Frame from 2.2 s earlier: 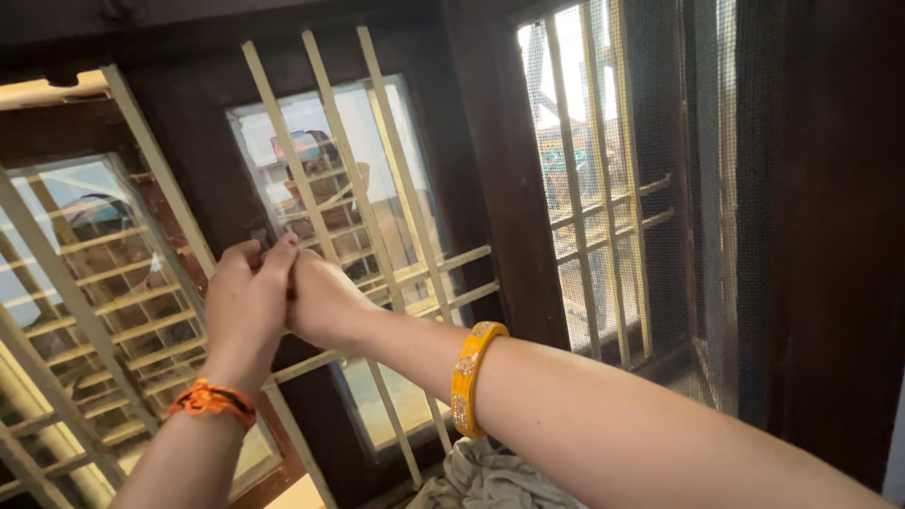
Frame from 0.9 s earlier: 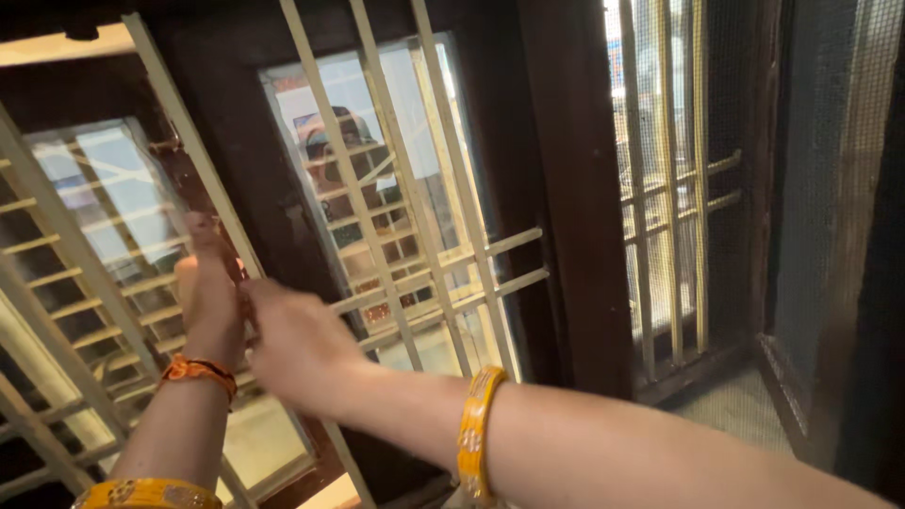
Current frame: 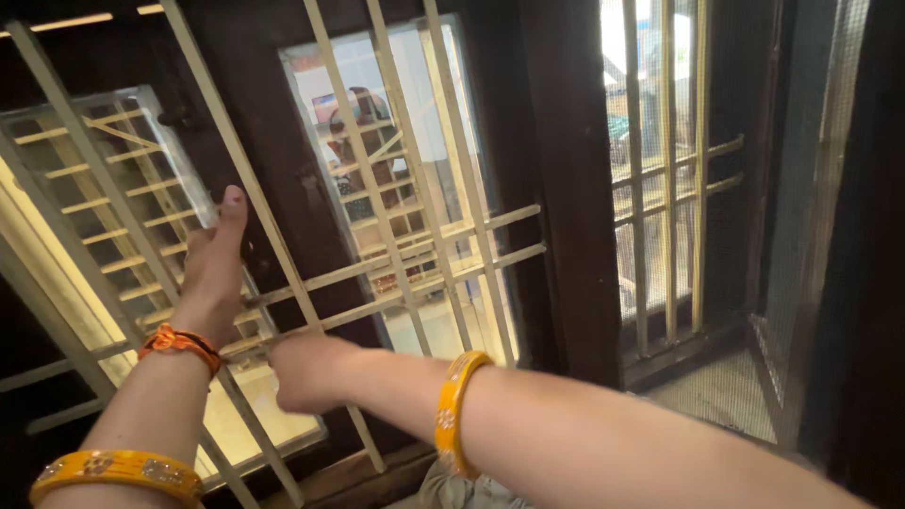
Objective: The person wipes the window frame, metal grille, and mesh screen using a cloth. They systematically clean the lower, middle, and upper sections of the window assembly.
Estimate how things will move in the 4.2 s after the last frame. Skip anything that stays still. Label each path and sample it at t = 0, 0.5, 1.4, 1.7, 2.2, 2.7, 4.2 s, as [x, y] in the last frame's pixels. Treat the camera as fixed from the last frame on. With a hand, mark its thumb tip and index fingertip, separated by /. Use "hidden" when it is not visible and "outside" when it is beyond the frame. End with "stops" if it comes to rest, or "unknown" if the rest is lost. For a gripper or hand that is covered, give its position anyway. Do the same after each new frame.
beige cloth: [467, 492] [467, 492] [535, 499] [511, 475] [427, 499] outside outside
wood-framed glass window shutter: [149, 283] [180, 314] stops
wood-framed glass window shutter: [403, 212] [402, 207] [423, 276] stops
left hand: [231, 193]/[230, 223] [366, 277]/[338, 257] outside/[479, 470] [450, 482]/[439, 454] [379, 494]/[359, 461] outside/[282, 474] outside
right hand: [296, 390]/[288, 374] [353, 367]/[354, 340] [531, 475]/[517, 442] [482, 481]/[470, 433] [422, 477]/[392, 437] outside/[317, 481] outside

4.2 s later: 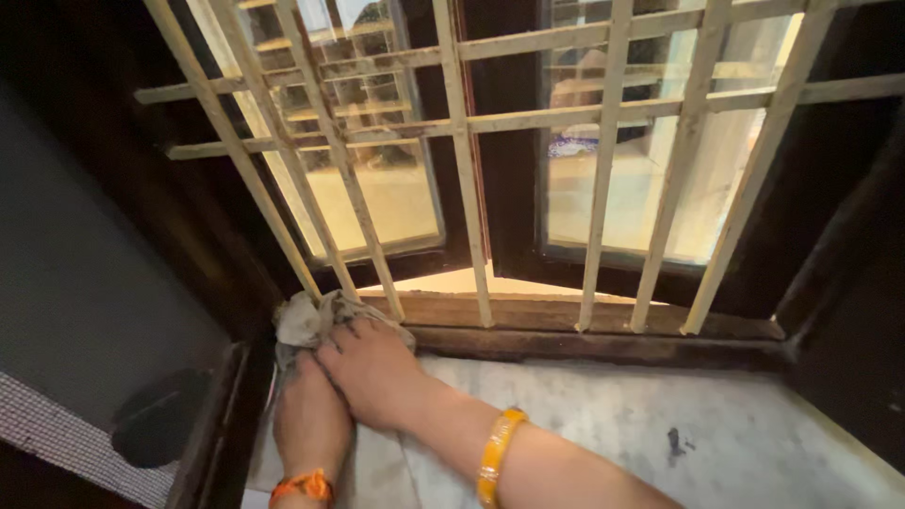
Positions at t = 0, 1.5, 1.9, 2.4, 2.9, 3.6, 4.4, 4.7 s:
beige cloth: [328, 339] [181, 198] [287, 333] [291, 208] [340, 282] [412, 298] [545, 200] [597, 205]
left hand: [336, 376]/[317, 366] [255, 219]/[196, 192] [323, 356]/[287, 337] [366, 262]/[313, 223] [318, 220]/[307, 202] [399, 300]/[388, 271] [534, 231]/[501, 184] [584, 244]/[563, 202]
right hand: [343, 380]/[332, 356] [226, 242]/[188, 213] [326, 369]/[313, 338] [343, 256]/[323, 236] [366, 198]/[326, 162] [453, 309]/[426, 259] [581, 238]/[561, 180] [598, 237]/[584, 198]

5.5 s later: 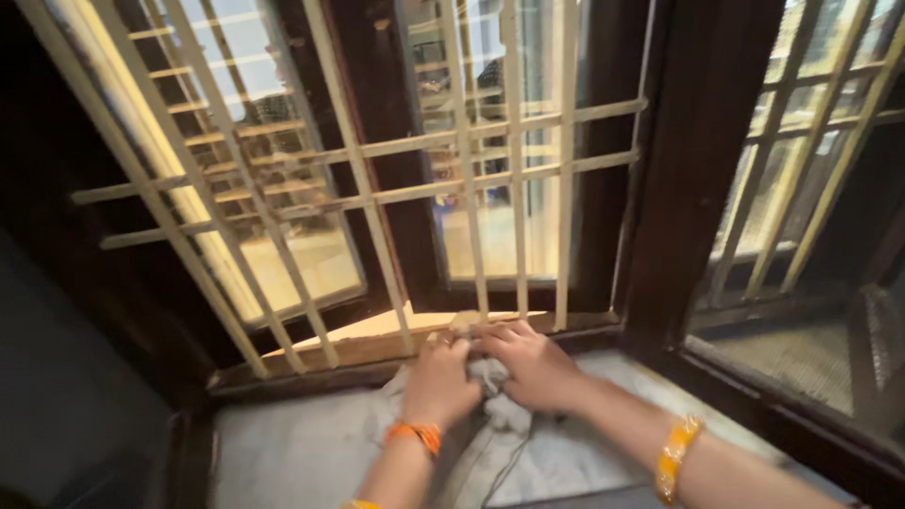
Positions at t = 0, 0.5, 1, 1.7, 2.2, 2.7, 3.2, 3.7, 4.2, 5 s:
beige cloth: [488, 396] [385, 448] [177, 397] outside outside outside hidden hidden outside outside
wood-framed mesh screen shutter: [64, 389] [64, 389] [64, 389] outside outside outside outside outside outside outside
left hand: [476, 372]/[471, 329] [327, 436]/[321, 414] [163, 498]/[126, 458] outside outside unknown
right hand: [491, 365]/[469, 342] [366, 483]/[378, 404] [182, 425]/[198, 372] outside outside/[148, 469] outside unknown

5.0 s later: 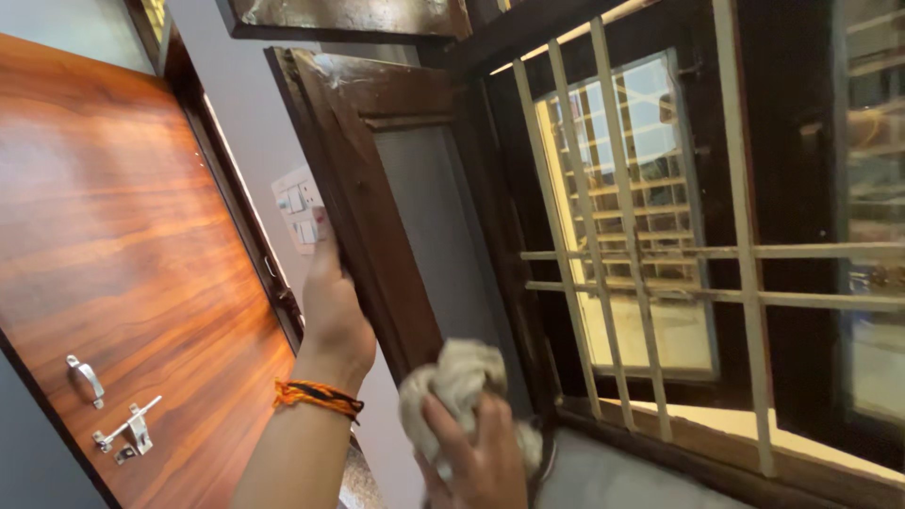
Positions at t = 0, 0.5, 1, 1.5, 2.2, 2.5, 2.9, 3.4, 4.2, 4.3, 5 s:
beige cloth: [460, 403] [436, 194] [458, 182] [491, 176] [547, 399] [508, 213] [569, 445] [777, 471] [733, 454] [667, 404] [566, 457]
wood-framed mesh screen shutter: [445, 254] [441, 270] [442, 285] [471, 248] [468, 252] [439, 237] [476, 251] [581, 258] [614, 252] stops
left hand: [317, 220]/[364, 202] [451, 190]/[380, 154] [415, 127]/[279, 63] [421, 82]/[277, 32] [470, 235]/[409, 158] [468, 244]/[437, 184] [474, 249]/[386, 202] [693, 338]/[670, 258] [603, 393]/[625, 360] [559, 379]/[576, 344] [500, 461]/[509, 405]
right hand: [417, 446]/[431, 392] [430, 191]/[424, 165] [449, 185]/[473, 143] [492, 137]/[497, 109] [553, 361]/[568, 353] [473, 221]/[496, 193] [554, 430]/[566, 400] [752, 387]/[737, 357] [734, 456]/[736, 407] [664, 402]/[651, 348] [563, 484]/[568, 432]

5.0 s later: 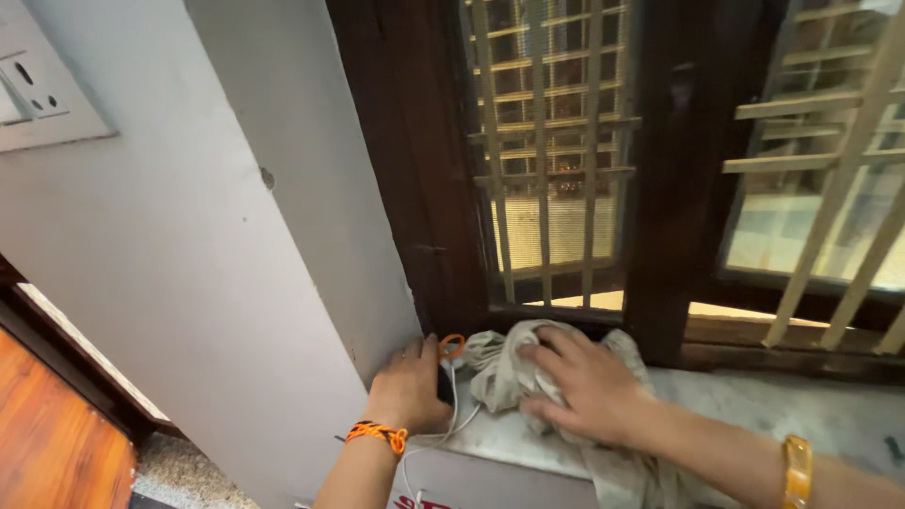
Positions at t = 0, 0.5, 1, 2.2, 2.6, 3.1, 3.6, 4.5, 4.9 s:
beige cloth: [544, 375] [549, 385] [557, 384] [557, 384] [557, 384] [563, 387] [516, 434] [597, 416] [537, 320]
black case with white cable and orange loop: [444, 379] [429, 399] [438, 399] outside outside hidden hidden hidden hidden
left hand: [438, 399]/[426, 333] [448, 404]/[426, 356] [435, 378]/[427, 366] outside outside [433, 412]/[429, 388] [414, 389]/[407, 359] [473, 376]/[460, 358] [551, 457]/[521, 446]
right hand: [527, 398]/[517, 343] [519, 434]/[522, 369] [477, 474]/[493, 416] outside outside [499, 400]/[483, 365] [461, 409]/[445, 385] [515, 466]/[501, 421] [532, 237]/[504, 252]

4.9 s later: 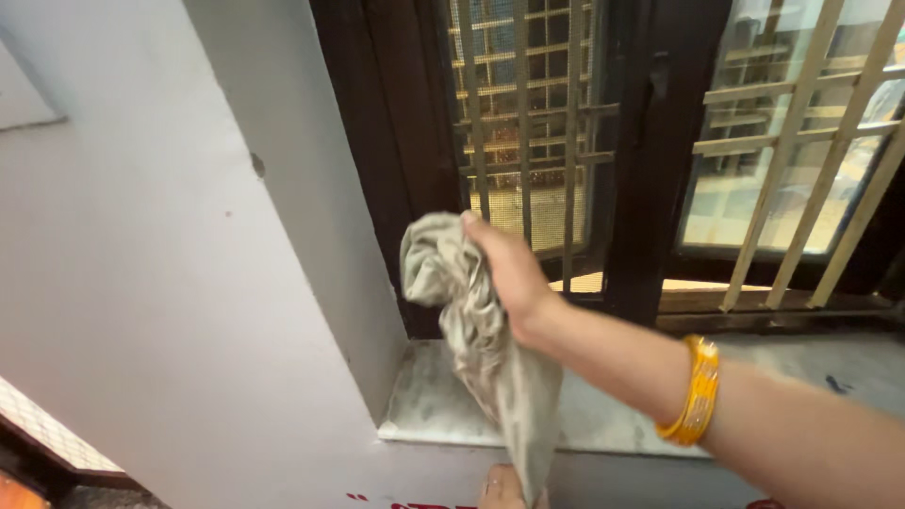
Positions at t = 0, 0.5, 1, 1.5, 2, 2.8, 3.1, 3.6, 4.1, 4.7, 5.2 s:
beige cloth: [467, 311] [429, 221] [435, 293] [506, 305] [647, 267] [581, 104] [574, 195] [482, 24] [470, 252] [642, 121] [647, 267]
left hand: [495, 445]/[467, 437] [418, 254]/[377, 194] [448, 350]/[411, 306] [489, 321]/[464, 291] [603, 265]/[605, 219] [543, 181]/[539, 114] [539, 253]/[537, 203] [467, 105]/[447, 35] [486, 311]/[445, 273] [631, 184]/[628, 142] [615, 276]/[613, 275]
right hand: [463, 230]/[440, 246] [426, 235]/[410, 196] [451, 340]/[436, 320] [506, 322]/[487, 305] [663, 262]/[639, 224] [580, 201]/[576, 141] [569, 257]/[556, 228] [498, 129]/[482, 58] [485, 307]/[467, 285] [664, 138]/[650, 126] [663, 292]/[641, 276]

